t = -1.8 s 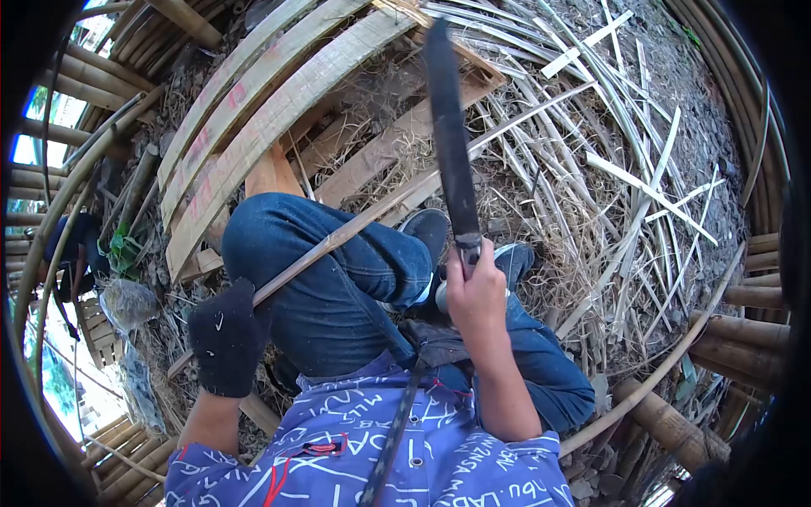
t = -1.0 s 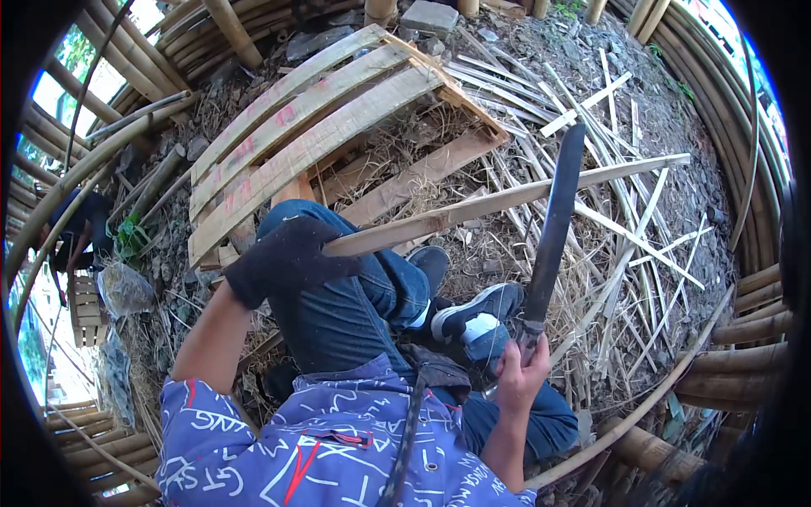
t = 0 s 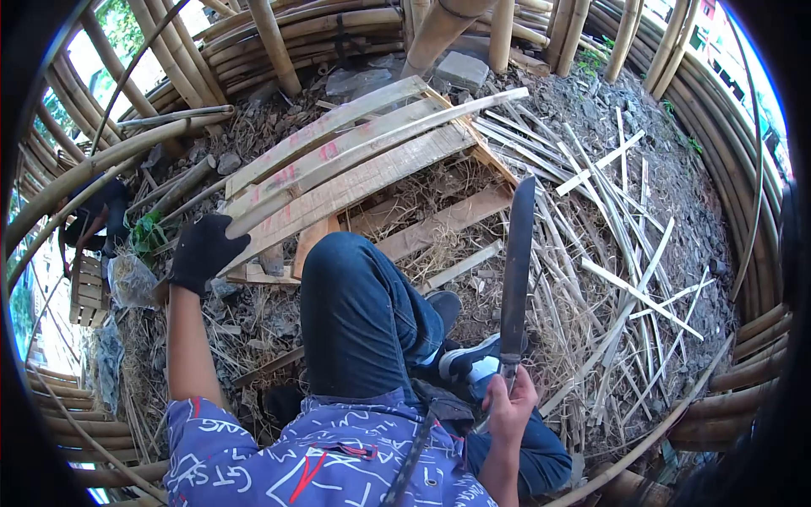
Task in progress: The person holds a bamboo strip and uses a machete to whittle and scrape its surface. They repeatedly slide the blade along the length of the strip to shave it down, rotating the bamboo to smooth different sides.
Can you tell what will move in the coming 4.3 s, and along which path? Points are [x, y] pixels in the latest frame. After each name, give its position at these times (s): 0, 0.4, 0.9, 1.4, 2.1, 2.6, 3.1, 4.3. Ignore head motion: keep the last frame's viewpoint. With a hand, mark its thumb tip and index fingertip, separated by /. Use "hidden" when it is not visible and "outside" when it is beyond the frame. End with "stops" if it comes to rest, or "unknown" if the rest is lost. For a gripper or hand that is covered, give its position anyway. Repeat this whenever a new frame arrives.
machete with dark blade: [514, 292] [569, 319] [644, 371] [644, 320] [511, 293] [497, 290] [558, 282] [529, 287]
long bamboo strip: [336, 165] [352, 128] [538, 197] [592, 254] [517, 304] [506, 318] [495, 331] [498, 329]
left hand: [244, 234]/[229, 229] [241, 157]/[230, 149] [416, 181]/[417, 164] [429, 343]/[409, 349] [392, 358]/[378, 360] unknown
right hand: [493, 372]/[500, 360] [529, 387]/[542, 380] [579, 423]/[585, 417] [576, 398]/[594, 392] [522, 370]/[539, 357] [496, 360]/[498, 372] [544, 343]/[547, 356] [524, 352]/[528, 364]

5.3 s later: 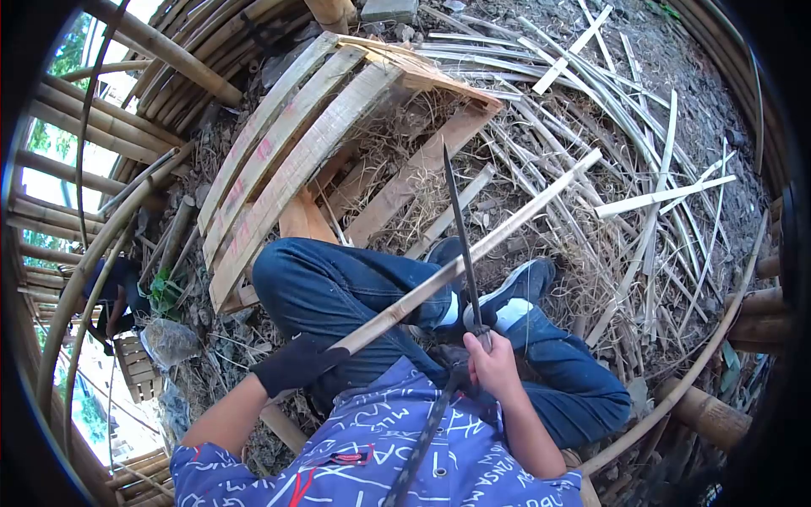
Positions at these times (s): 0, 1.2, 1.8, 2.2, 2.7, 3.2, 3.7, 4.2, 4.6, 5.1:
machete with dark blade: [466, 260] [494, 270] [429, 298] [475, 266] [470, 266] [427, 276] [444, 270] [446, 272] [489, 259] [508, 249]
long bamboo strip: [437, 281] [438, 271] [435, 277] [439, 270] [434, 274] [431, 272] [430, 271] [434, 269] [438, 265] [441, 265]
left hand: [348, 353]/[340, 374] [354, 336]/[340, 353] [344, 360]/[347, 342] [357, 335]/[339, 358] [345, 352]/[336, 348] [347, 340]/[350, 338] [346, 343]/[354, 333] [350, 337]/[352, 338] [353, 331]/[336, 354] [361, 340]/[342, 352]
right hand: [464, 332]/[469, 347] [502, 298]/[477, 319] [476, 362]/[495, 359] [508, 333]/[524, 342] [498, 331]/[515, 339] [467, 340]/[487, 342] [484, 325]/[509, 325] [490, 326]/[516, 325] [516, 316]/[535, 325] [512, 312]/[513, 329]

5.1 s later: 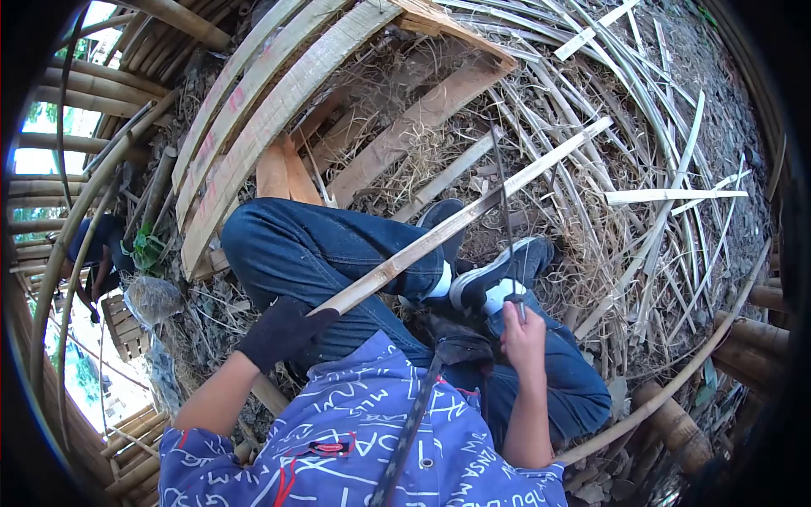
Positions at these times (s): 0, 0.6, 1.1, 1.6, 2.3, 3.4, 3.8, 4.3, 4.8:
machete with dark blade: [508, 228] [500, 225] [547, 254] [595, 295] [563, 284] [451, 261] [466, 260] [433, 258] [443, 256]
right hand: [504, 300]/[503, 318] [468, 349]/[481, 353] [473, 357]/[481, 355] [488, 360]/[493, 360] [507, 371]/[513, 368] [477, 354]/[493, 353] [479, 352]/[494, 354] [464, 343]/[479, 345] [471, 338]/[488, 339]

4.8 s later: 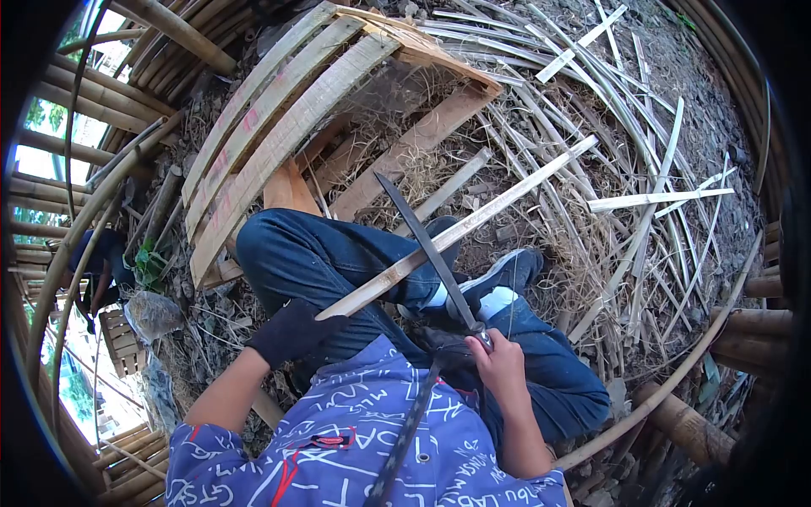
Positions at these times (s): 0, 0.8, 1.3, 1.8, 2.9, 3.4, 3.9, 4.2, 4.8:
machete with dark blade: [438, 262] [474, 258] [477, 263] [461, 263] [433, 243] [526, 221] [511, 223] [514, 230] [543, 220]
long bamboo strip: [430, 250] [435, 247] [457, 230] [454, 226] [441, 243] stops
left hand: [344, 321]/[319, 328] [341, 326]/[324, 326] [342, 324]/[317, 328] [326, 326]/[342, 303] [348, 328]/[322, 333] [344, 331]/[332, 331] stops
right hand: [467, 336]/[483, 339] [488, 331]/[503, 339] [480, 341]/[493, 339] [487, 322]/[493, 325] [479, 304]/[502, 309] [531, 290]/[533, 308] [524, 284]/[532, 300] [521, 298]/[524, 316] [546, 272]/[551, 291]

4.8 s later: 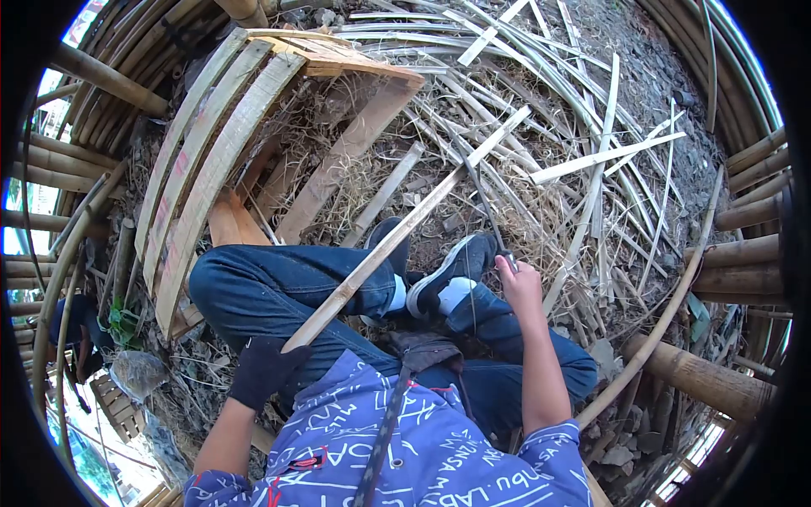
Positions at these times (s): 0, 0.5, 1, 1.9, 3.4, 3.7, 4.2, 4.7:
machete with dark blade: [485, 203] [452, 214] [406, 246] [449, 204] [666, 212] [741, 269] [586, 273] [376, 260]
left hand: [303, 354]/[299, 352] [302, 357]/[302, 352] [301, 359]/[299, 355] [308, 352]/[287, 357] [307, 352]/[290, 361] [307, 354]/[287, 356] [304, 352]/[280, 355] [308, 354]/[286, 357]
right hand: [498, 255]/[508, 272] [478, 276]/[491, 290] [447, 303]/[466, 309] [467, 270]/[480, 287] [594, 297]/[601, 297] [684, 276]/[687, 273] [548, 312]/[549, 318] [427, 333]/[443, 335]

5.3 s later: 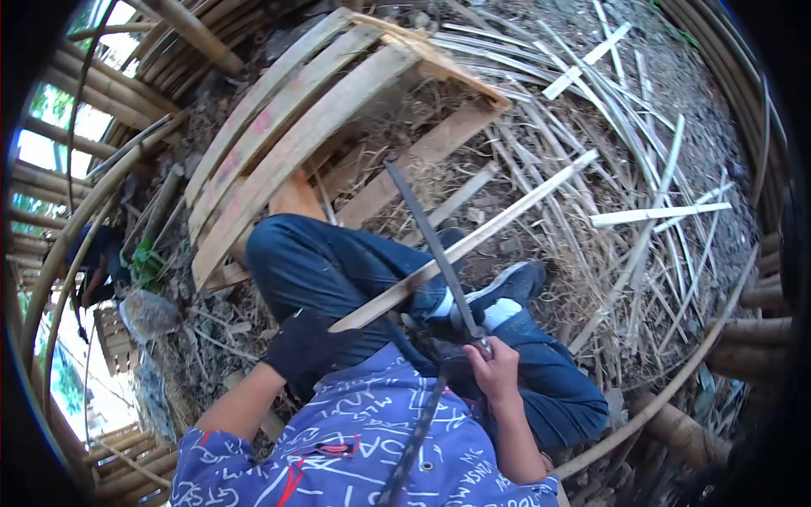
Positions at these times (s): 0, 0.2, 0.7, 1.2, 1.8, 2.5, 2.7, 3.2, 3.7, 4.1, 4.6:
machete with dark blade: [441, 257] [438, 259] [463, 261] [439, 256] [443, 249] [423, 278] [439, 275] [545, 254] [548, 259] [477, 252] [512, 260]
right hand: [465, 344]/[479, 345] [469, 338]/[478, 343] [484, 328]/[497, 337] [467, 325]/[483, 335] [464, 324]/[473, 338] [466, 336]/[491, 338] [476, 337]/[501, 339] [539, 317]/[539, 338] [529, 322]/[521, 343] [488, 323]/[488, 333] [496, 333]/[502, 345]

